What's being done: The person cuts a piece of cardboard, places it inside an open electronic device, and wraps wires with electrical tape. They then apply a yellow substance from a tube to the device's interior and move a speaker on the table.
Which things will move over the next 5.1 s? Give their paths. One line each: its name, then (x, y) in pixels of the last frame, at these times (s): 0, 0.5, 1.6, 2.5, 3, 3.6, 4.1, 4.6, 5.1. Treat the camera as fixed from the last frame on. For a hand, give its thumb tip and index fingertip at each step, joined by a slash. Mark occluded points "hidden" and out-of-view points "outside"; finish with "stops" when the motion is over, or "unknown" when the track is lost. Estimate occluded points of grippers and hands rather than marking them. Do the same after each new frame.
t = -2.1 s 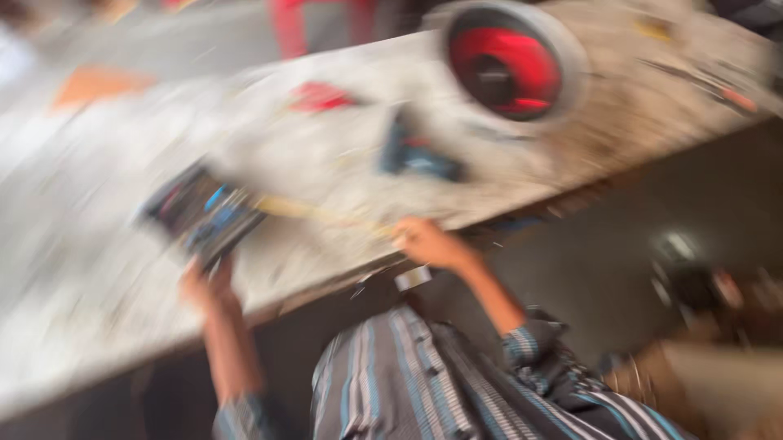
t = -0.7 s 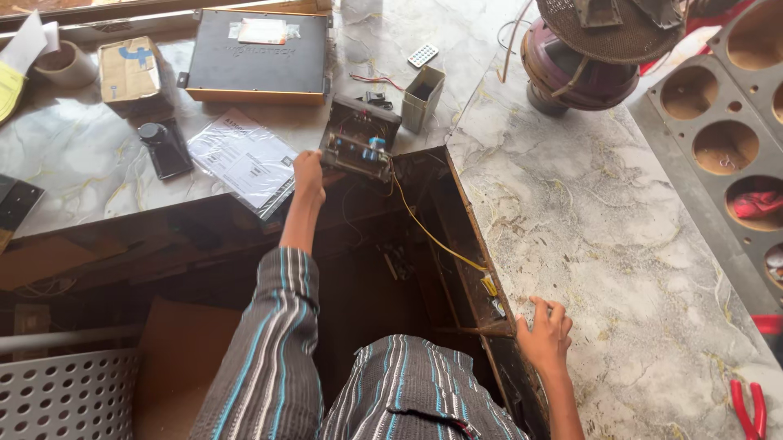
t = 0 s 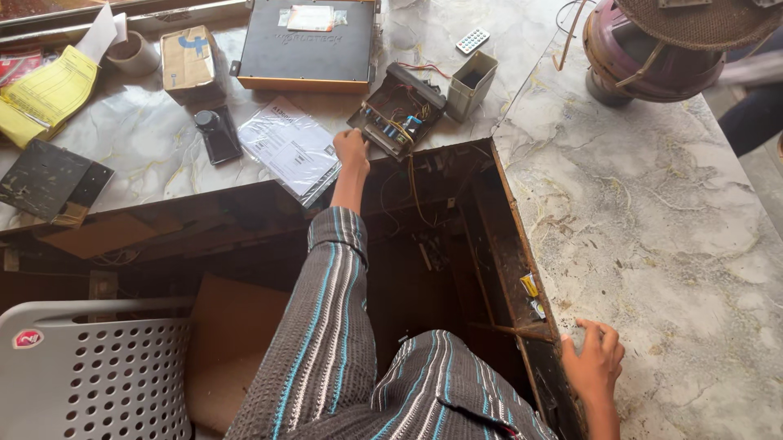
open black electronic device: (398, 112) (412, 104) hidden hidden hidden hidden hidden hidden hidden
left hand: (357, 129)/(356, 128) (395, 135)/(397, 135) outside outside outside outside outside outside outside
right hand: (563, 341)/(578, 323) (568, 349)/(583, 332) outside outside outside outside outside outside outside

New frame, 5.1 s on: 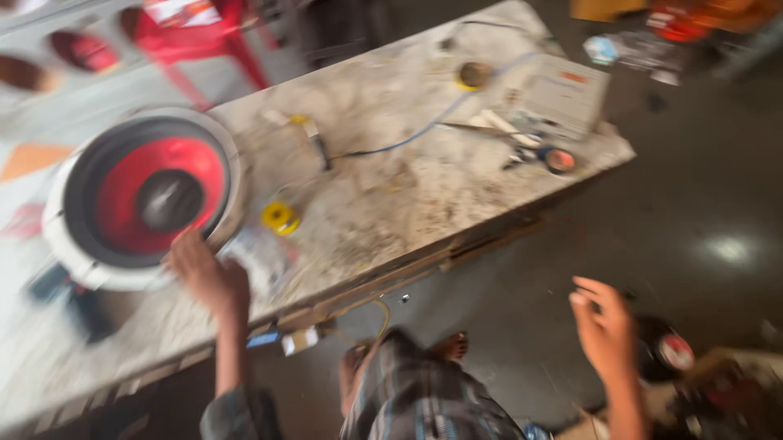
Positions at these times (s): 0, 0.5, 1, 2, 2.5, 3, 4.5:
red and black subwoofer speaker: (147, 198) (182, 189) (217, 226) stops
yellow solder spool: (280, 218) (280, 218) (293, 231) (399, 215) stops
clear plastic packet with printed card: (261, 260) (261, 260) (261, 260) (261, 260) (261, 260) (333, 261) (256, 363)
left hand: (221, 265)/(196, 232) (284, 223)/(266, 205) (322, 222)/(303, 216) (443, 351)/(412, 346) (434, 392)/(431, 388) outside (289, 370)/(293, 367)
right hand: (575, 294)/(576, 278) (641, 262)/(639, 250) (651, 199)/(648, 193) (534, 204)/(527, 193) (363, 281)/(341, 271) (361, 323)/(342, 298) (257, 359)/(259, 356)

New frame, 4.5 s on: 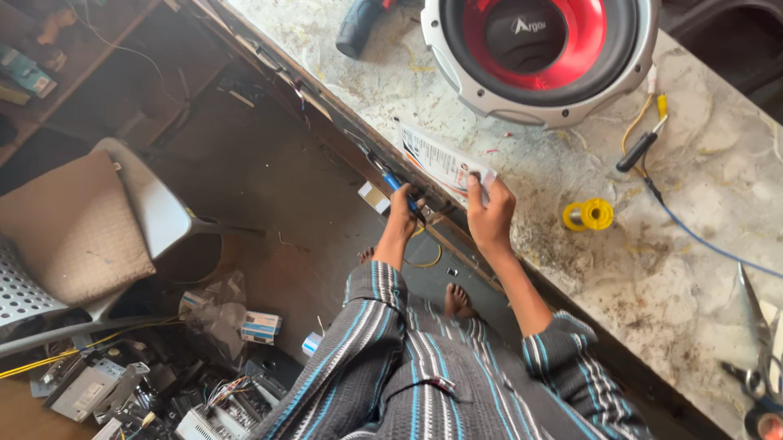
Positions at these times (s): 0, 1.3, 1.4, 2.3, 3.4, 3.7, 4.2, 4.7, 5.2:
yellow solder spool: (589, 215) (589, 215) (589, 215) (589, 215) (589, 215) (589, 215) (589, 215) (658, 281) (756, 390)
clear plastic packet with printed card: (443, 165) (440, 191) (440, 191) hidden hidden hidden hidden hidden hidden
metal scissors: (759, 324) (759, 324) (759, 324) (759, 324) outside outside outside stops
blue-handled wire cutters: (752, 385) (752, 385) (752, 385) (752, 385) (752, 385) (752, 385) (752, 385) (752, 385) (755, 408)
left hand: (408, 181)/(409, 183) (454, 206)/(457, 203) (458, 205)/(459, 200) (486, 250)/(475, 234) outside outside outside (772, 385)/outside outside/(761, 424)
right hand: (471, 176)/(470, 174) (441, 253)/(495, 202) (447, 253)/(505, 199) (465, 248)/(478, 233) outside outside outside outside outside

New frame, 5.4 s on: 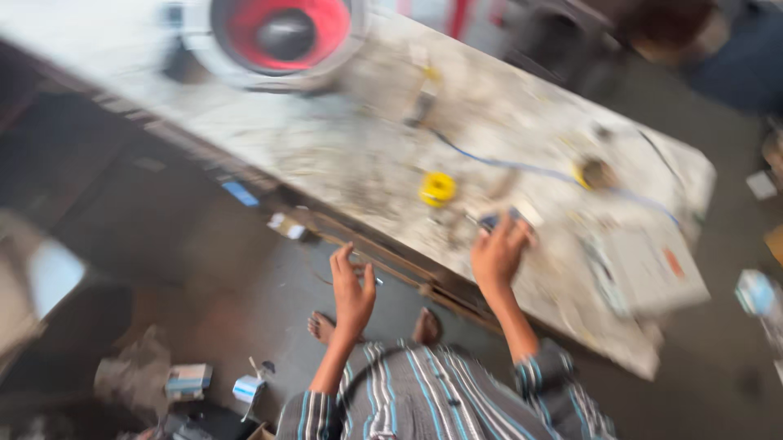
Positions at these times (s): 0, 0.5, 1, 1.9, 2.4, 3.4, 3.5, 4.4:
left hand: (371, 266)/(354, 244) (198, 300)/(177, 292) (44, 292)/(20, 294) outside outside outside outside outside
right hand: (481, 233)/(504, 213) (249, 245)/(240, 225) (75, 182)/(63, 170) outside outside outside outside outside

